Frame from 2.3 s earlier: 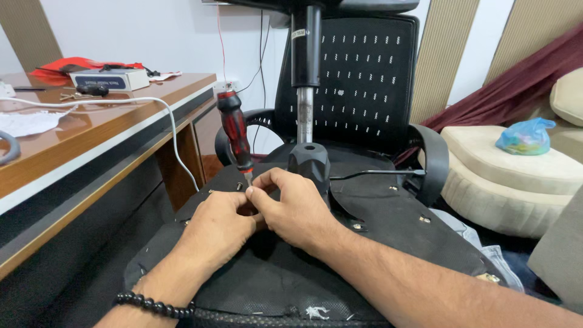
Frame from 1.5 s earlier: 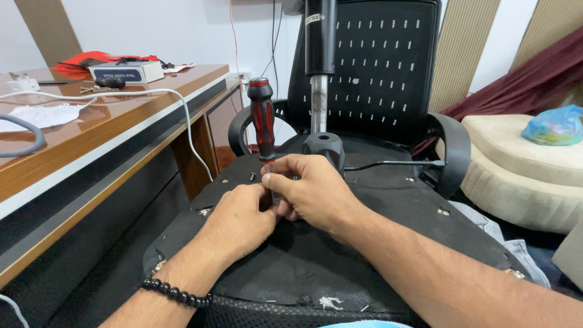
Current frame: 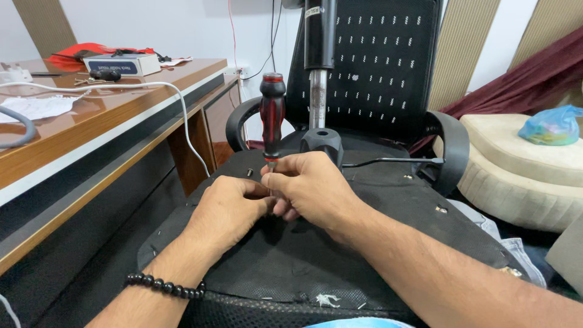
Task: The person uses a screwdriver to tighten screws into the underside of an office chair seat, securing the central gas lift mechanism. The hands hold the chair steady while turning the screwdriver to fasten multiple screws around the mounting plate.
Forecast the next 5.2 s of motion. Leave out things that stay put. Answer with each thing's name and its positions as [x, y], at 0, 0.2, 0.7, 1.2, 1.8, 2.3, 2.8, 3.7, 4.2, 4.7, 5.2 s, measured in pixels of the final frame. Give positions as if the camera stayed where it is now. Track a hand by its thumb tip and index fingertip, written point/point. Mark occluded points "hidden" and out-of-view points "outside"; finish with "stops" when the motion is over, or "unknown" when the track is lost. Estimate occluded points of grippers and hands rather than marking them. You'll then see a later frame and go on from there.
red and black screwdriver: [271, 130] [287, 134] [280, 132] [262, 132] [260, 136] [267, 135] [262, 136] [286, 132] [267, 133] [282, 131] [301, 143]
left hand: [271, 203]/[271, 198] [281, 207]/[273, 204] [273, 206]/[273, 200] [277, 202]/[274, 205] [275, 203]/[272, 204] [273, 206]/[267, 204] [275, 203]/[270, 205] [276, 206]/[270, 202] [278, 201]/[270, 201] [280, 194]/[273, 194] [293, 202]/[273, 211]
right hand: [267, 177]/[262, 178] [271, 177]/[283, 187] [269, 172]/[273, 179] [263, 177]/[263, 174] [263, 177]/[256, 171] [262, 183]/[266, 179] [263, 179]/[271, 177] [271, 154]/[286, 148] [264, 155]/[271, 152] [275, 147]/[277, 142] [272, 146]/[283, 140]

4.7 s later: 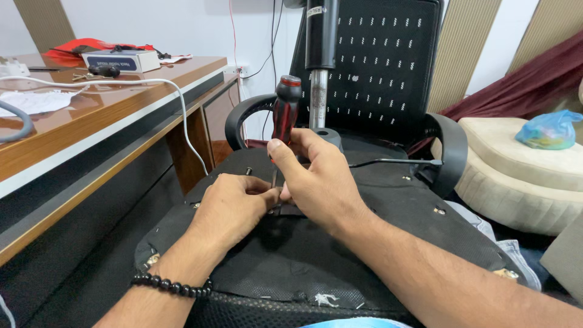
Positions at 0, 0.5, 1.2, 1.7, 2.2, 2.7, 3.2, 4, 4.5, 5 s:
red and black screwdriver: [282, 130] [301, 143] [285, 132] [282, 128] [286, 128] [290, 134] [279, 131] [285, 139] [285, 132] [280, 133]
left hand: [279, 194]/[272, 193] [292, 202]/[272, 211] [264, 198]/[275, 198] [276, 201]/[274, 193] [281, 202]/[269, 201] [280, 205]/[265, 206] [275, 203]/[268, 199] [284, 196]/[274, 205] [283, 197]/[268, 202] [286, 195]/[265, 204]
right hand: [275, 146]/[276, 141] [272, 145]/[283, 140] [289, 136]/[294, 116] [283, 139]/[297, 113] [286, 140]/[299, 120] [271, 146]/[281, 126] [285, 146]/[279, 126] [261, 161]/[284, 155] [272, 152]/[280, 148] [264, 154]/[275, 151]

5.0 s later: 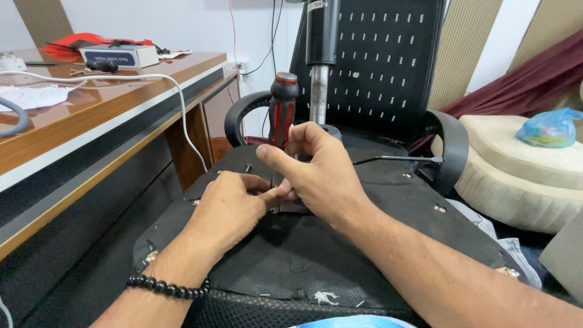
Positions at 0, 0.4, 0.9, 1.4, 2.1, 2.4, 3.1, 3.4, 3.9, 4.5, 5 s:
red and black screwdriver: [280, 129] [276, 129] [290, 135] [288, 131] [297, 135] [285, 129] [287, 131] [287, 126] [287, 125] [282, 133] [277, 132]
right hand: [264, 151]/[275, 148] [273, 144]/[271, 133] [268, 155]/[290, 145] [269, 147]/[289, 137] [272, 146]/[295, 136] [276, 142]/[276, 132] [269, 141]/[290, 144] [281, 136]/[287, 137] [282, 132]/[292, 130] [258, 154]/[282, 151] [267, 152]/[261, 144]

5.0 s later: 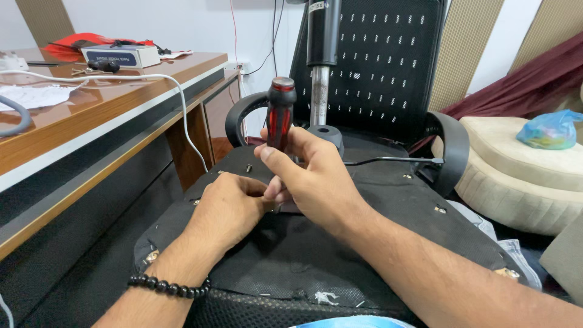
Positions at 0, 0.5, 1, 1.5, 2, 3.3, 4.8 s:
red and black screwdriver: [278, 133] [291, 136] [288, 130] [282, 128] [284, 129] [292, 126] [283, 134]
right hand: [267, 153]/[261, 145] [269, 146]/[288, 137] [272, 144]/[294, 140] [277, 141]/[294, 126] [272, 139]/[286, 137] [280, 134]/[281, 123] [265, 154]/[288, 135]

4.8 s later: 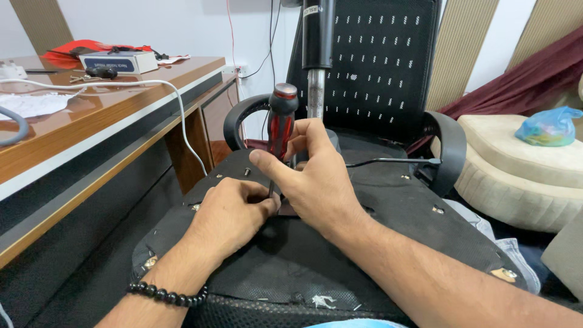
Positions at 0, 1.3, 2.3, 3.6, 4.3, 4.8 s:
red and black screwdriver: [279, 138] [283, 134] [286, 135] [296, 139] [285, 131] [283, 128]
left hand: [276, 203]/[269, 203] [281, 197]/[272, 199] [278, 187]/[273, 190] [283, 192]/[277, 191] [279, 187]/[273, 192] [277, 190]/[272, 193]
right hand: [261, 159]/[283, 139] [271, 150]/[288, 142] [271, 145]/[277, 138] [268, 143]/[296, 145] [276, 142]/[295, 117] [279, 137]/[299, 119]

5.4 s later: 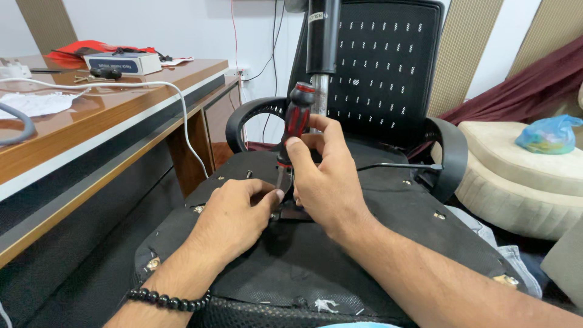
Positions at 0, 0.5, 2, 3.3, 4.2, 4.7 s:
red and black screwdriver: [292, 134] [289, 137] [291, 153] [279, 127] [278, 141] [265, 137]
left hand: [281, 194]/[276, 199] [279, 196]/[272, 201] [283, 200]/[267, 212] [277, 195]/[273, 195] [275, 200]/[273, 191] [277, 199]/[268, 197]
right hand: [291, 141]/[300, 124] [272, 147]/[299, 144] [269, 157]/[283, 143] [272, 141]/[284, 129] [254, 161]/[281, 146] [265, 162]/[265, 152]

